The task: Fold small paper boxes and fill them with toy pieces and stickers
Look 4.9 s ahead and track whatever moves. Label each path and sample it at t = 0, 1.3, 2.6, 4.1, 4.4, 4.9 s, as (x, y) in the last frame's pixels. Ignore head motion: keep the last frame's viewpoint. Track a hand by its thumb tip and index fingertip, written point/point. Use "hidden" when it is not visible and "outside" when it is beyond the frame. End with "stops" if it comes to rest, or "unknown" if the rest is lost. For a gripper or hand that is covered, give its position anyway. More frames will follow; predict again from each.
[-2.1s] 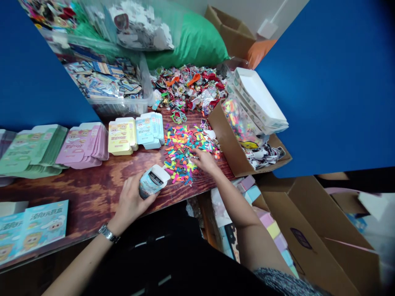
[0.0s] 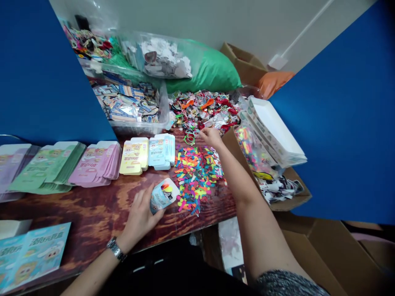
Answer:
light blue paper box: (164, 196) (140, 214) (139, 227) (133, 232) stops
left hand: (161, 205)/(155, 183) (154, 220)/(142, 197) (150, 231)/(134, 203) (146, 231)/(131, 211) (146, 231)/(127, 211) (145, 228)/(118, 209)
right hand: (200, 131)/(201, 134) (148, 224)/(149, 209) (145, 242)/(147, 224) (145, 224)/(140, 210) (147, 223)/(138, 216) (145, 226)/(134, 223)

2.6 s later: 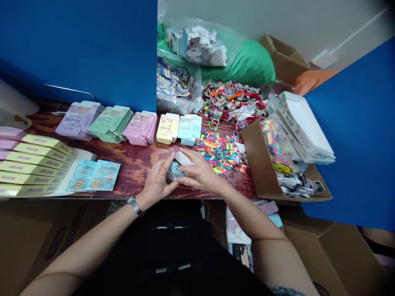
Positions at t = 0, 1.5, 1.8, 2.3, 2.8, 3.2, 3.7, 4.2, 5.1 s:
light blue paper box: (177, 168) (174, 169) (173, 170) (172, 169) (156, 171) (122, 170) (121, 178) stops
light blue paper box: hidden hidden hidden hidden (188, 127) (188, 129) (187, 136) (174, 158) (174, 167)
left hand: (179, 178)/(172, 154) (176, 179)/(171, 158) (176, 178)/(169, 156) (175, 177)/(163, 152) (158, 178)/(148, 153) (131, 178)/(115, 158) (180, 166)/(164, 139) (179, 168)/(166, 153) (178, 174)/(168, 151)
right hand: (180, 179)/(180, 170) (182, 166)/(178, 157) (183, 167)/(177, 161) (181, 168)/(173, 165) (181, 148)/(180, 133) (189, 132)/(187, 116) (197, 130)/(195, 125) (185, 166)/(186, 155) (180, 167)/(176, 164)

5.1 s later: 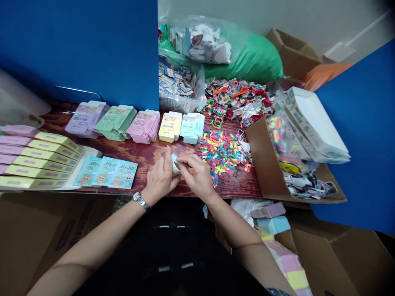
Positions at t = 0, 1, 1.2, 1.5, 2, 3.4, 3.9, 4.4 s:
light blue paper box: (175, 164) (180, 160) (172, 172) (173, 163) stops
left hand: (179, 171)/(169, 148) (180, 177)/(168, 147) (182, 180)/(168, 148) (179, 176)/(172, 153) (173, 172)/(167, 153) (167, 173)/(164, 156) (167, 172)/(164, 155) (167, 170)/(164, 155)
right hand: (181, 164)/(176, 161) (189, 158)/(187, 149) (182, 164)/(177, 158) (231, 147)/(233, 141) (223, 144)/(225, 140) (158, 97)/(159, 88) (156, 90)/(156, 84) (165, 77)/(169, 74)

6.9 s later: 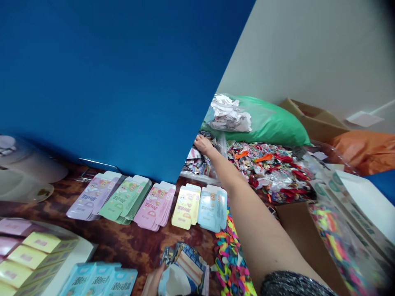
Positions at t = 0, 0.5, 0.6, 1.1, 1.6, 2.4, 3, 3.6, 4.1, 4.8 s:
light blue paper box: hidden hidden hidden (168, 295) outside outside outside outside outside (179, 294)
bunch of printed stickers: (188, 263) (188, 263) (188, 263) (188, 263) (182, 278) outside stops
pile of neon toy pieces: (233, 259) (233, 259) (233, 259) (233, 259) (233, 259) (267, 281) outside outside stops
right hand: (196, 142)/(191, 138) (194, 136)/(193, 137) (196, 136)/(195, 137) (226, 160)/(219, 152) outside/(187, 278) (218, 257)/(214, 244) (220, 287)/(215, 267) (220, 272)/(216, 257) (224, 270)/(220, 248) outside

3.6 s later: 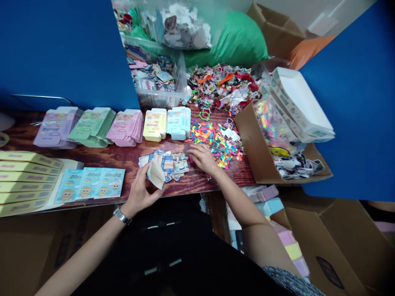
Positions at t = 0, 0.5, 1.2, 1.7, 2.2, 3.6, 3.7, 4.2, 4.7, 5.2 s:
light blue paper box: (156, 173) (153, 171) (154, 163) (161, 163) (163, 164) (162, 169) (161, 170) (161, 170) (146, 165) (152, 162)
dark picture card: hidden hidden (174, 144) (166, 156) (167, 162) (171, 166) (170, 169) (169, 169) (187, 146) (174, 150)
left hand: (164, 184)/(153, 163) (163, 183)/(150, 163) (163, 172)/(147, 158) (169, 170)/(154, 157) (168, 171)/(157, 156) (166, 174)/(157, 160) (166, 175)/(158, 161) (166, 176)/(159, 161) (154, 173)/(138, 158) (164, 174)/(147, 153)
right hand: (188, 156)/(185, 152) (189, 153)/(186, 144) (192, 142)/(189, 133) (179, 158)/(171, 153) (179, 162)/(172, 159) (173, 170)/(172, 170) (172, 170)/(172, 170) (171, 172)/(173, 171) (199, 147)/(202, 149) (213, 155)/(212, 151)

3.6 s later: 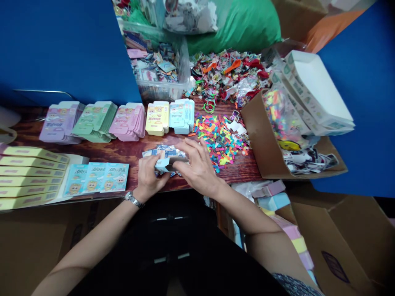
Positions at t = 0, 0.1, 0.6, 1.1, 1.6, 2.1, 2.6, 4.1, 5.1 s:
light blue paper box: (165, 164) (165, 166) (165, 166) (149, 160) (155, 158) (174, 161) (180, 163) (188, 155) (184, 156)
dark picture card: (175, 162) (174, 165) (174, 165) (191, 141) (176, 145) stops
left hand: (170, 169)/(161, 155) (170, 170)/(162, 156) (170, 172)/(162, 157) (157, 169)/(142, 153) (168, 170)/(150, 148) (180, 173)/(167, 150) (184, 174)/(174, 151) (187, 165)/(182, 146) (185, 166)/(178, 146)
right hand: (177, 165)/(176, 166) (176, 166)/(176, 166) (175, 167)/(177, 167) (203, 142)/(207, 144) (218, 150)/(217, 146) (248, 137)/(244, 134) (249, 137)/(245, 136) (217, 146)/(216, 145) (199, 152)/(195, 146)

